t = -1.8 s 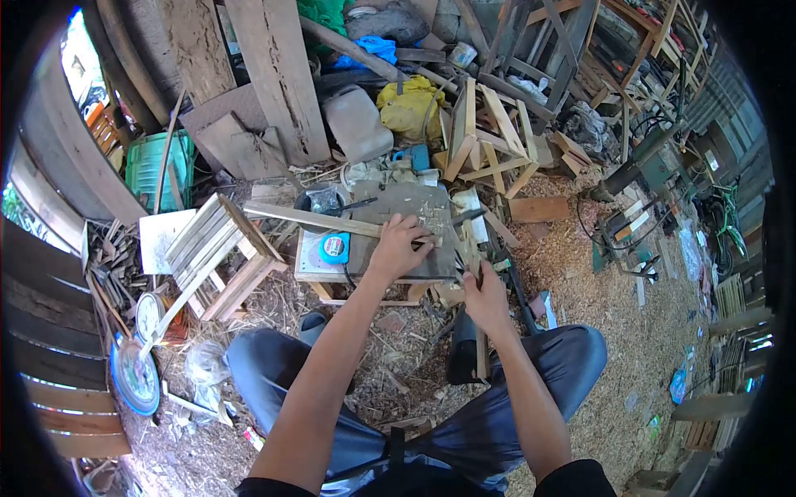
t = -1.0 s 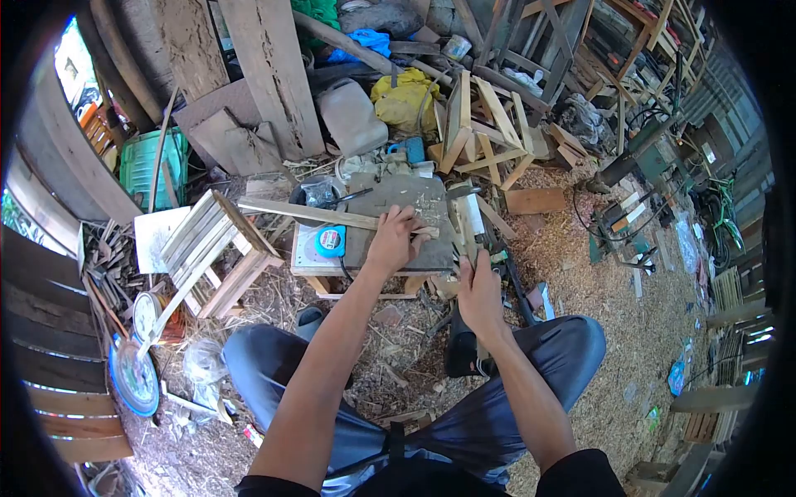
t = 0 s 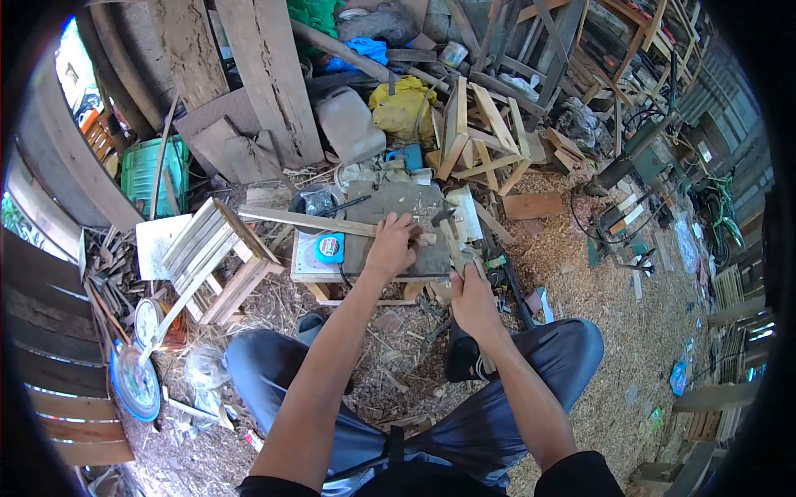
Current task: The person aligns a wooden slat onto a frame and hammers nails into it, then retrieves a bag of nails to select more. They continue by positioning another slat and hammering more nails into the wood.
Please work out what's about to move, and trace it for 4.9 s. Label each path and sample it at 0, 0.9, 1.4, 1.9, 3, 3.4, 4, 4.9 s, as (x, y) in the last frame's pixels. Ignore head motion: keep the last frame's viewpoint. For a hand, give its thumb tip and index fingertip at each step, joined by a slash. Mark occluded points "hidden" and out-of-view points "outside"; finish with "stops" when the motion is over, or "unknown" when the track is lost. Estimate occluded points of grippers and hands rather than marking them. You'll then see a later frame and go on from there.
hammer with wooden handle: (460, 267) (480, 268) (497, 234) (495, 231) (497, 228) (488, 241) (496, 230) (463, 273)
right hand: (454, 276)/(465, 279) (474, 248)/(473, 259) (484, 232)/(487, 236) (485, 230)/(488, 231) (486, 226)/(488, 233) (482, 237)/(484, 235) (482, 232)/(485, 230) (458, 276)/(469, 275)

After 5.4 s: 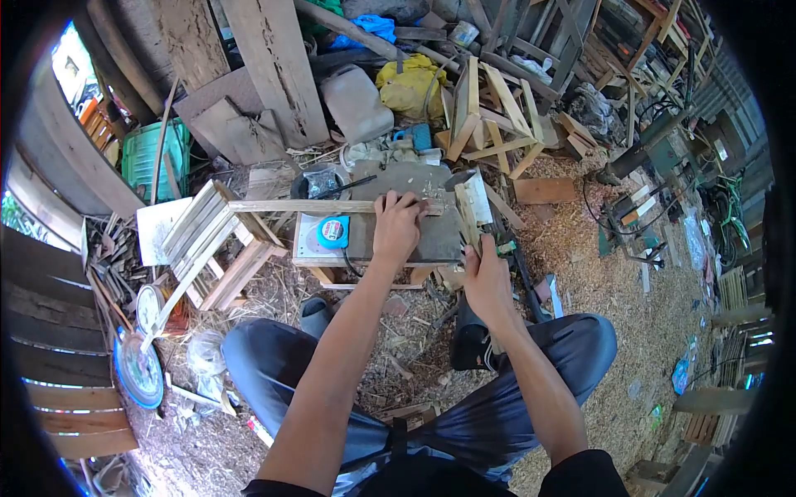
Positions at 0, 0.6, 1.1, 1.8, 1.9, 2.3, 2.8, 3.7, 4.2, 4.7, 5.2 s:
long pale wooden slat: (333, 206) (335, 205) (339, 201) (337, 201) (338, 200) (338, 200) (334, 210) (333, 206) (336, 204) (343, 193) (343, 193)
hammer with wooden handle: (475, 246) (471, 249) (475, 246) (472, 242) (479, 238) (477, 240) (484, 249) (472, 263) (484, 249) (477, 248) (473, 241)
right hand: (469, 250)/(478, 251) (467, 256)/(474, 256) (468, 247)/(477, 252) (466, 246)/(477, 252) (467, 243)/(475, 250) (470, 242)/(479, 247) (475, 252)/(487, 247) (468, 269)/(477, 270) (476, 259)/(485, 259) (472, 253)/(481, 257) (467, 247)/(476, 253)

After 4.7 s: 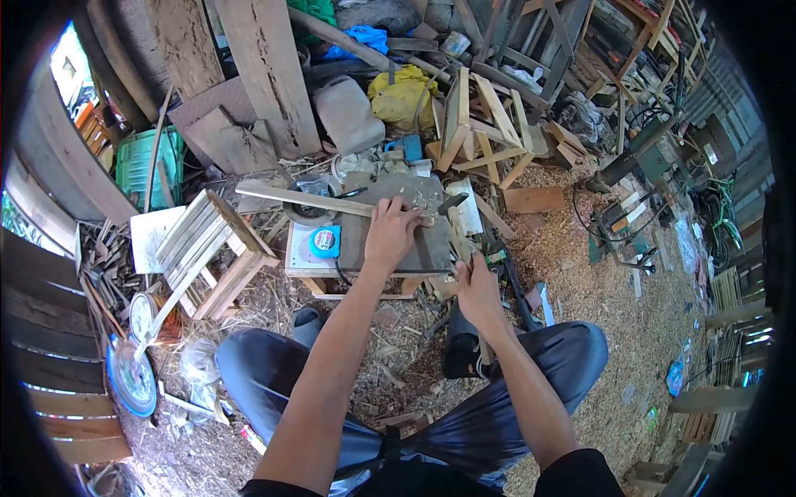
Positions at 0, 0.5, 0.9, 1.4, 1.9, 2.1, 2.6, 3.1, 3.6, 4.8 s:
right hand: (461, 263)/(471, 267) (457, 258)/(466, 263) (458, 256)/(467, 262) (468, 245)/(476, 251) (462, 261)/(469, 259) (465, 267)/(472, 264) (462, 268)/(470, 270) (463, 263)/(472, 263) stops

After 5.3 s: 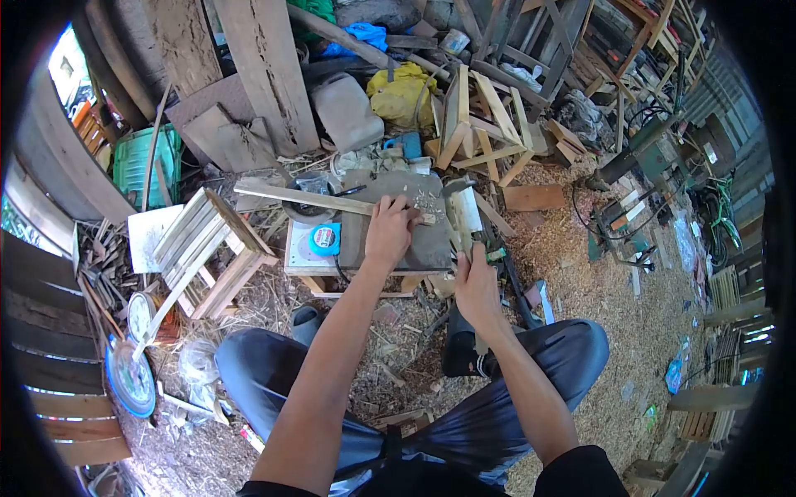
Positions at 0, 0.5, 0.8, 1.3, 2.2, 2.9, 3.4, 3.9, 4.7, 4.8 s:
long pale wooden slat: (333, 203) (338, 206) (338, 205) (337, 205) (346, 209) (261, 208) (161, 276) (174, 292) (188, 291) (188, 292)
hammer with wooden handle: (468, 248) (467, 253) (464, 253) (473, 250) (469, 242) (450, 188) (281, 202) (254, 223) stops
left hand: (416, 221)/(420, 215) (423, 227)/(422, 217) (421, 228)/(423, 217) (424, 230)/(422, 218) (433, 238)/(440, 223) (354, 203)/(383, 160) (201, 257)/(194, 234) (199, 267)/(200, 258) (209, 272)/(209, 261) (208, 272)/(209, 261)
right hand: (460, 256)/(469, 258) (463, 259)/(471, 262) (461, 259)/(470, 260) (465, 256)/(473, 259) (448, 236)/(456, 231) (412, 175)/(417, 157) (252, 204)/(263, 193) (236, 232)/(240, 223) stops

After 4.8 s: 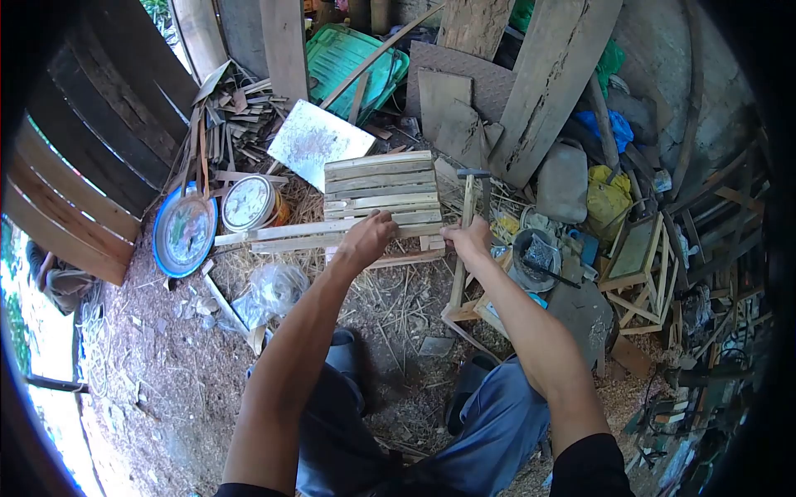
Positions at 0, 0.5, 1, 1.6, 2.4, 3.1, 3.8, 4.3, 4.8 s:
hammer with wooden handle: (464, 236) (465, 234) (465, 234) (465, 234) (463, 235) (468, 261) (454, 279) (456, 273) (449, 267)
left hand: (388, 239)/(396, 229) (387, 237)/(393, 229) (387, 238)/(392, 232) (388, 236)/(392, 228) (411, 200)/(399, 174) (407, 192)/(395, 166) stops
right hand: (444, 231)/(458, 225) (446, 230)/(459, 223) (443, 232)/(457, 224) (446, 232)/(459, 225) (446, 231)/(458, 226) (456, 266)/(466, 270) (448, 285)/(457, 288) (447, 281)/(455, 284) (444, 271)/(452, 275)

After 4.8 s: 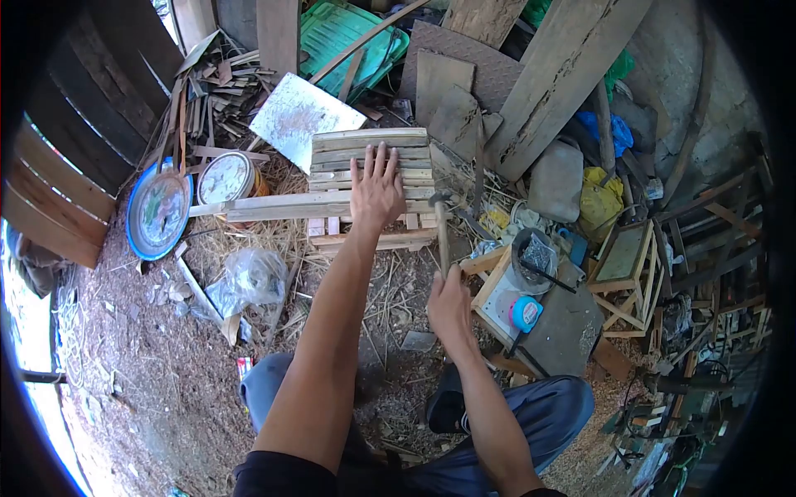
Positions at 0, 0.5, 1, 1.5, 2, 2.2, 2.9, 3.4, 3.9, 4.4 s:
long pale wooden slat: hidden hidden hidden hidden hidden (334, 212) (332, 214) (318, 268) (324, 266) hidden
hammer with wooden handle: (445, 265) (451, 262) (454, 263) (441, 264) (459, 259) (452, 263) (452, 215) (447, 266) (458, 321) (459, 337)
slatted wooden stool frame: (372, 190) (372, 190) (372, 190) (372, 190) (372, 190) (372, 190) (374, 189) (365, 247) stops
right hand: (440, 269)/(448, 273) (445, 268)/(453, 275) (439, 269)/(446, 274) (434, 271)/(448, 266) (445, 265)/(452, 268) (446, 264)/(454, 268) (436, 200)/(446, 209) (426, 264)/(441, 267) (449, 329)/(459, 321) (453, 346)/(462, 345)

